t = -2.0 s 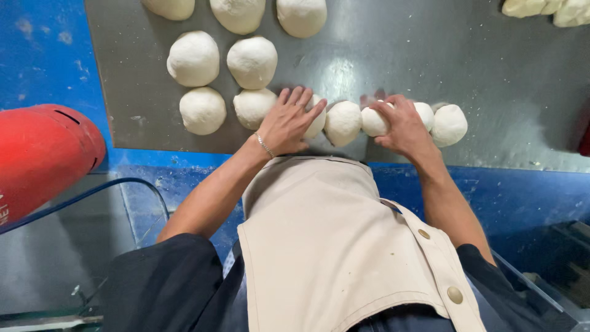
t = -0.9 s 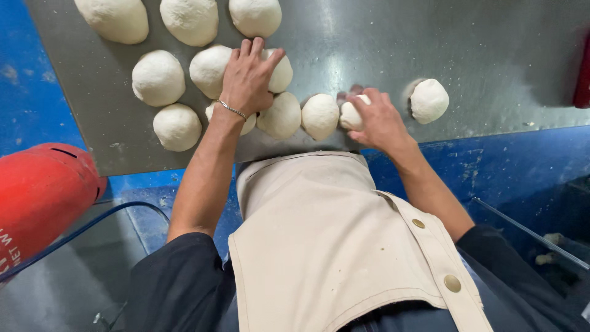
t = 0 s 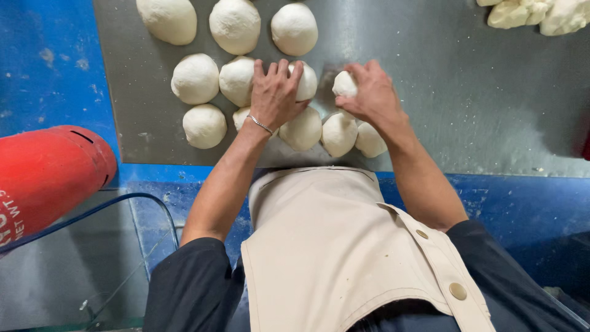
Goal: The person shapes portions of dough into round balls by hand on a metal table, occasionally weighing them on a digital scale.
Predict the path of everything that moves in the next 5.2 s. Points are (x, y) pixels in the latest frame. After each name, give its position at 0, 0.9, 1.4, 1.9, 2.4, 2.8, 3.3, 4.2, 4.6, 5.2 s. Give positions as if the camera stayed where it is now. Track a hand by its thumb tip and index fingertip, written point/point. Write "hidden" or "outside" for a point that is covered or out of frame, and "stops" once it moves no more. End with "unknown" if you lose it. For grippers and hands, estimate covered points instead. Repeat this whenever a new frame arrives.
smooth dough ball: (299, 81) (196, 77) stops
smooth dough ball: (349, 86) (257, 84) stops
pale dough portion: hidden outside (368, 113) (381, 134) (442, 150) (443, 158) (395, 176) (332, 125) (301, 95) (301, 95)
left hand: (308, 102)/(299, 62) (360, 76)/(352, 42) (366, 95)/(357, 97) (398, 159)/(381, 126) (448, 182)/(471, 160) (462, 122)/(463, 118) (409, 195)/(409, 169) (338, 153)/(335, 112) (308, 46)/(306, 5) outside
right hand: (338, 101)/(346, 68) outside (386, 102)/(366, 96) (428, 126)/(387, 116) (492, 151)/(478, 149) (556, 211)/(528, 181) (429, 157)/(399, 155) (387, 114)/(358, 98) (395, 129)/(388, 123) (379, 146)/(381, 144)

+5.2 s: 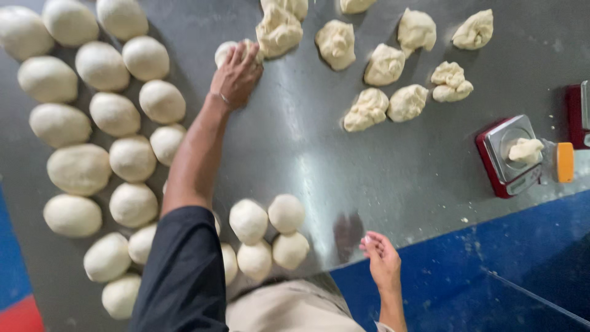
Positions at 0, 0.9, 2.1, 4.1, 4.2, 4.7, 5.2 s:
pale dough portion: (236, 55) (429, 326) outside (192, 74) (177, 87) stops
pale dough portion: (278, 33) (278, 33) (278, 33) (315, 100) (315, 98) (314, 200) (385, 276)
left hand: (246, 82)/(260, 66) (405, 287)/(404, 273) (421, 290)/(413, 279) (244, 74)/(214, 48) (254, 72)/(215, 42) (300, 183)/(303, 177) (377, 276)/(365, 262)
right hand: (368, 244)/(367, 239) (406, 277)/(381, 273) (457, 283)/(423, 265) (311, 119)/(321, 97) (313, 113)/(323, 97) (340, 174)/(322, 171) (399, 268)/(390, 265)

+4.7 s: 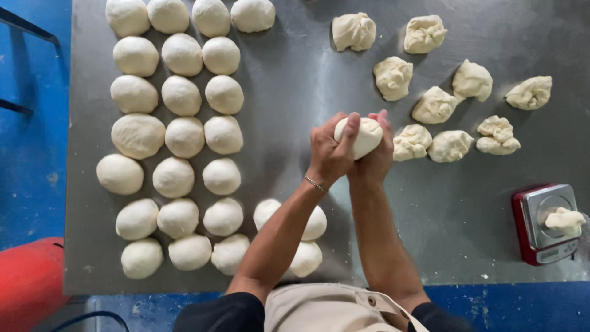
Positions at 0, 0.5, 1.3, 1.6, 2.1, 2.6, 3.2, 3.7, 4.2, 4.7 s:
pale dough portion: (360, 136) (415, 210) (428, 189) (396, 178) (336, 96) (288, 74) (307, 70) stops
pale dough portion: outside outside outside outside outside (346, 19) (343, 69) (510, 234) (522, 264) (462, 251)
left hand: (352, 116)/(353, 117) (412, 192)/(403, 178) (406, 165)/(406, 154) (410, 193)/(405, 166) (306, 99)/(321, 85) (293, 104)/(298, 74) (326, 46)/(329, 43) (507, 202)/(502, 183) (499, 237)/(493, 215) (450, 204)/(442, 188)
right hand: (390, 116)/(372, 114) (431, 199)/(420, 203) (504, 176)/(471, 173) (413, 146)/(400, 151) (326, 119)/(349, 84) (346, 39)/(361, 9) (391, 73)/(374, 61) (517, 181)/(473, 163) (540, 218)/(523, 210) (501, 219)/(473, 195)

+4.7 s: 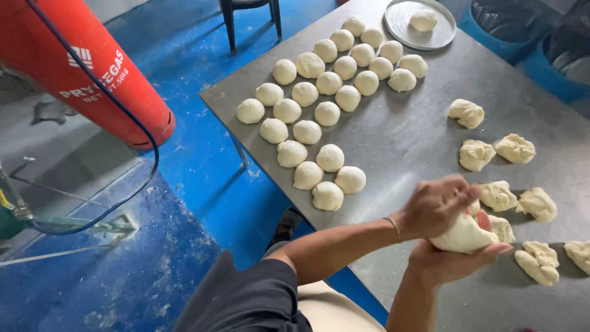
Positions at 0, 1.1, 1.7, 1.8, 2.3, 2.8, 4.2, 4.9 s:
pale dough portion: (464, 231) (416, 145) (398, 133) (396, 121) stops
pale dough portion: (477, 154) (477, 154) (483, 216) (461, 200) (506, 239) outside (392, 173) (381, 141)
pale dough portion: (468, 205) (468, 205) (468, 205) (468, 205) (468, 205) (468, 205) (468, 205) (474, 234)
left hand: (472, 195)/(470, 199) (418, 170)/(419, 152) (418, 175)/(419, 149) (443, 174)/(445, 148) (497, 209)/(508, 204) outside (381, 155)/(386, 161) (385, 167)/(384, 146)
right hand: (510, 246)/(494, 223) (455, 182)/(425, 174) (485, 220)/(498, 217) (480, 201)/(483, 199) (553, 251)/(536, 239) outside (419, 194)/(423, 189) (470, 229)/(483, 233)

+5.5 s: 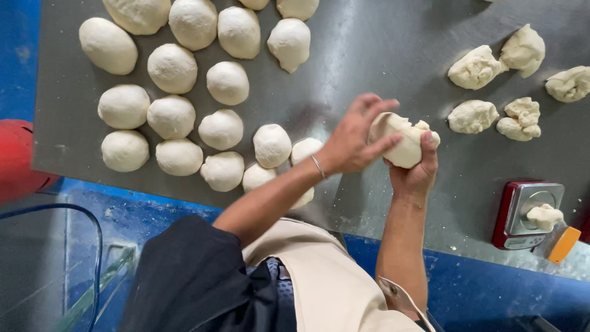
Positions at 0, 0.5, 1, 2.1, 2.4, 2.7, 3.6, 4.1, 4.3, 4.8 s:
pale dough portion: (403, 140) (492, 242) (503, 331) (403, 290) (328, 199) (318, 138) (266, 74) (266, 78) (275, 76) (275, 76)
pale dough portion: (472, 116) (472, 116) (472, 116) (472, 116) (472, 116) (472, 116) (472, 116) (482, 116) (482, 134) (489, 155)
left hand: (393, 138)/(386, 98) (482, 233)/(484, 210) (531, 288)/(515, 281) (413, 326)/(414, 294) (329, 171)/(333, 172) (309, 113)/(323, 117) (289, 80)/(259, 55) (282, 86)/(258, 55) (347, 91)/(314, 56) (454, 109)/(454, 125)
right hand: (435, 137)/(419, 125) (532, 226)/(499, 202) outside/(527, 295) (411, 224)/(396, 227) (378, 184)/(352, 174) (345, 114)/(336, 120) (453, 128)/(490, 124) (467, 119)/(479, 110) (490, 136)/(468, 124) (502, 134)/(480, 123)

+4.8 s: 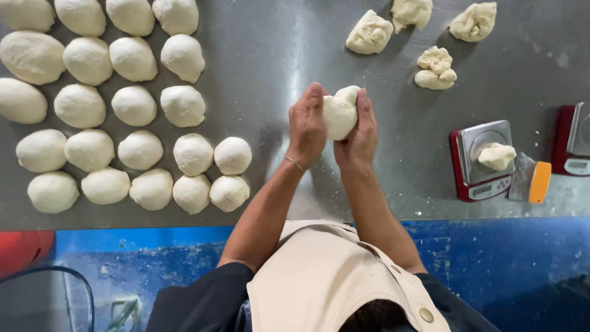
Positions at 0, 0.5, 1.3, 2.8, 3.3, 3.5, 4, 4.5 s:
pale dough portion: (339, 113) (327, 106) (365, 149) (232, 100) (222, 70) stops
pale dough portion: (369, 33) (369, 33) (369, 33) (359, 35) (362, 31) (338, 46) (389, 71) (393, 94)
left hand: (315, 83)/(330, 98) (307, 57)/(312, 57) (352, 93)/(350, 100) (243, 101)/(231, 90) (296, 85)/(269, 49) (338, 40)/(324, 17) (379, 82)/(372, 60) (364, 56)/(376, 68)
right hand: (371, 94)/(354, 90) (434, 101)/(394, 88) (418, 127)/(389, 117) (348, 63)/(364, 45) (371, 33)/(370, 24) (363, 41)/(348, 37) (414, 55)/(395, 62) (442, 80)/(416, 67)

